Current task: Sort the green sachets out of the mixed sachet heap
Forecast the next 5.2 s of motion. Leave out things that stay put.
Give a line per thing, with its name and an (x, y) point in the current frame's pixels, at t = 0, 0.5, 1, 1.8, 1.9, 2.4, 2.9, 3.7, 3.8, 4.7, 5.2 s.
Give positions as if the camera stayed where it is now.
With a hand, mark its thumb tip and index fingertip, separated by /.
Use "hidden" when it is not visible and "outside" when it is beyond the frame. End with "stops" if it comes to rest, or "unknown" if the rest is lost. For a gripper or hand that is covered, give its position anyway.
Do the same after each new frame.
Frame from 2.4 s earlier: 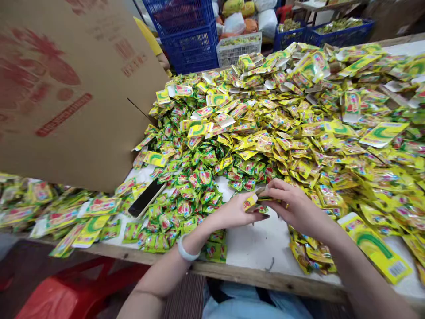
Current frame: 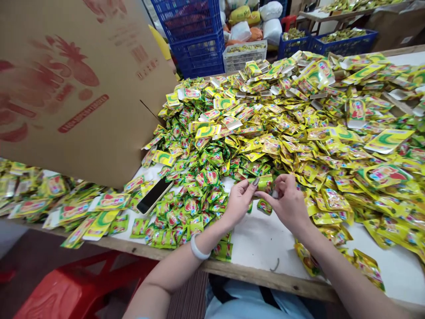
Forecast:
small yellow carton: hidden (209, 124) (222, 148) (254, 208) (252, 210) (261, 195) hidden hidden hidden hidden hidden
small yellow carton: hidden hidden hidden hidden hidden (237, 128) (237, 128) (237, 128) (237, 128) (265, 161) (248, 198)
yellow sachet: (264, 183) (275, 182) (293, 178) (264, 202) (260, 204) hidden hidden hidden hidden hidden hidden
green sachet: (263, 186) (273, 186) (289, 182) (263, 204) hidden hidden hidden hidden hidden hidden hidden
yellow sachet: hidden hidden hidden hidden hidden hidden (292, 189) (264, 180) (273, 181) (269, 187) (280, 184)
green sachet: hidden hidden hidden hidden hidden hidden (240, 176) (256, 184) (266, 187) (267, 190) (276, 190)
left hand: (259, 181)/(254, 190) (218, 142)/(221, 130) unknown
right hand: (259, 189)/(276, 182) (271, 189)/(280, 194) (290, 186)/(290, 178) (267, 205)/(270, 207) (267, 206)/(267, 211) (270, 213)/(266, 218) (296, 195)/(297, 193) (267, 187)/(273, 181) (268, 189)/(267, 177) (270, 193)/(264, 188) (277, 192)/(275, 185)

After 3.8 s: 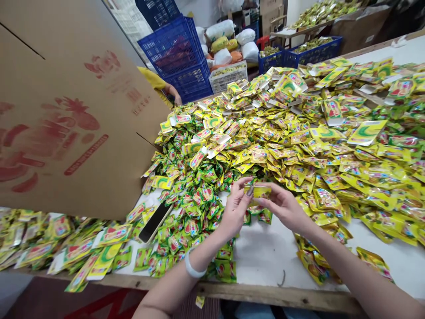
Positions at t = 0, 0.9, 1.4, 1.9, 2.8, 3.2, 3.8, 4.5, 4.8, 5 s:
small yellow carton: (218, 146) (246, 176) (236, 212) (245, 213) (250, 214) (250, 215) (380, 158) (380, 158) (380, 158) hidden
yellow sachet: (262, 191) (258, 198) (267, 194) (256, 205) hidden hidden hidden hidden hidden hidden
green sachet: (256, 198) (257, 201) (265, 201) hidden hidden hidden hidden hidden hidden hidden
yellow sachet: hidden hidden hidden hidden hidden hidden hidden (295, 206) (280, 188) (277, 207)
green sachet: hidden hidden hidden hidden hidden hidden hidden (262, 224) (261, 213) (254, 205)
left hand: (249, 190)/(258, 195) (236, 187)/(234, 172) (250, 212)/(251, 207) (264, 229)/(262, 222) (263, 231)/(263, 212) (265, 236)/(260, 200) (250, 211)/(256, 200) (260, 223)/(270, 217) (266, 225)/(265, 220) (258, 208)/(258, 205)
right hand: (257, 201)/(257, 188) (261, 204)/(254, 199) (266, 202)/(263, 195) (262, 210)/(257, 210) (261, 217)/(256, 223) (255, 223)/(262, 238) (276, 213)/(272, 199) (299, 200)/(303, 208) (292, 185)/(293, 189) (281, 199)/(284, 201)

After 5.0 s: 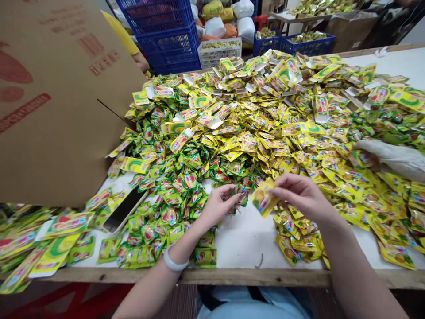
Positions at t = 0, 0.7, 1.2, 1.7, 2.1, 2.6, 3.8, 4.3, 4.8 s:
small yellow carton: (135, 166) (135, 166) (132, 165) (184, 168) (233, 222) (234, 232) (240, 206) (237, 205) (335, 171)
yellow sachet: (265, 198) (242, 215) (253, 193) (256, 191) (262, 190) hidden hidden hidden hidden
green sachet: (240, 195) (235, 204) (251, 201) (253, 199) (259, 197) hidden hidden hidden hidden
left hand: (244, 198)/(243, 195) (236, 220)/(232, 196) (139, 164)/(110, 163) (171, 163)/(183, 161) (234, 184)/(249, 189) (236, 207)/(238, 176) (253, 225)/(249, 214) (250, 224)/(249, 189) (238, 200)/(230, 186)
right hand: (270, 191)/(272, 192) (244, 219)/(239, 214) (251, 200)/(250, 194) (255, 199)/(254, 189) (261, 195)/(260, 186) (246, 218)/(235, 219) (251, 205)/(247, 207) (250, 213)/(246, 218) (284, 200)/(285, 193)

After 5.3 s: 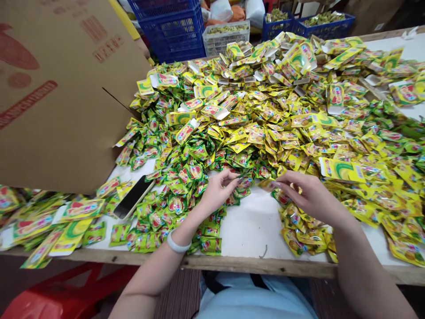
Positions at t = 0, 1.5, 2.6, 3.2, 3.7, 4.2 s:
small yellow carton: (187, 131) hidden (247, 202) (254, 192) (408, 150) (408, 150)
yellow sachet: (270, 185) (266, 174) (251, 199) hidden hidden hidden
green sachet: (242, 182) (264, 179) hidden hidden hidden hidden
right hand: (275, 189)/(275, 193) (266, 176)/(266, 177) (257, 203)/(246, 203) (265, 200)/(261, 203) unknown

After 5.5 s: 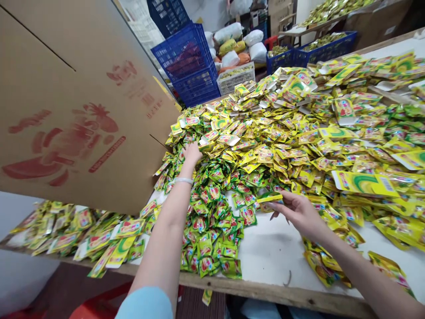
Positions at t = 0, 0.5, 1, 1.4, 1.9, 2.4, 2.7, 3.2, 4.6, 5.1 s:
small yellow carton: (193, 147) (253, 188) (239, 198) (258, 216) (260, 218) (333, 177) (372, 156) stops
yellow sachet: (270, 199) (261, 214) (275, 200) (271, 205) hidden hidden hidden hidden hidden hidden
green sachet: (268, 206) (259, 217) (272, 207) (270, 208) hidden hidden hidden hidden hidden hidden
yellow sachet: hidden hidden hidden hidden hidden hidden (300, 184) (276, 202) (268, 201) hidden
left hand: (204, 152)/(199, 142) (243, 190)/(242, 181) (250, 205)/(252, 199) (277, 241)/(267, 226) (270, 246)/(265, 239) (253, 199)/(251, 190) (260, 209)/(261, 197) (256, 198)/(254, 192) (257, 193)/(267, 175) unknown
right hand: (269, 205)/(266, 204) (267, 217)/(258, 212) (273, 211)/(270, 204) (272, 209)/(269, 206) (275, 220)/(270, 225) unknown

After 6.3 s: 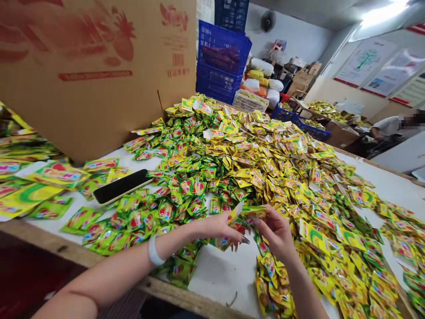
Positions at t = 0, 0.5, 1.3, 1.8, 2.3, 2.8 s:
small yellow carton: (235, 218) (233, 227) (234, 240) (234, 235) (323, 220) (347, 235)
yellow sachet: (254, 212) (251, 214) (247, 237) hidden hidden hidden
left hand: (249, 246)/(243, 238) (247, 250)/(239, 244) (245, 266)/(238, 258) (241, 258)/(246, 242) (233, 213)/(235, 209) (254, 218)/(257, 213)
right hand: (255, 217)/(253, 213) (251, 221)/(250, 218) (246, 244)/(245, 247) (245, 242)/(241, 244) (301, 214)/(307, 204) (274, 207)/(276, 202)

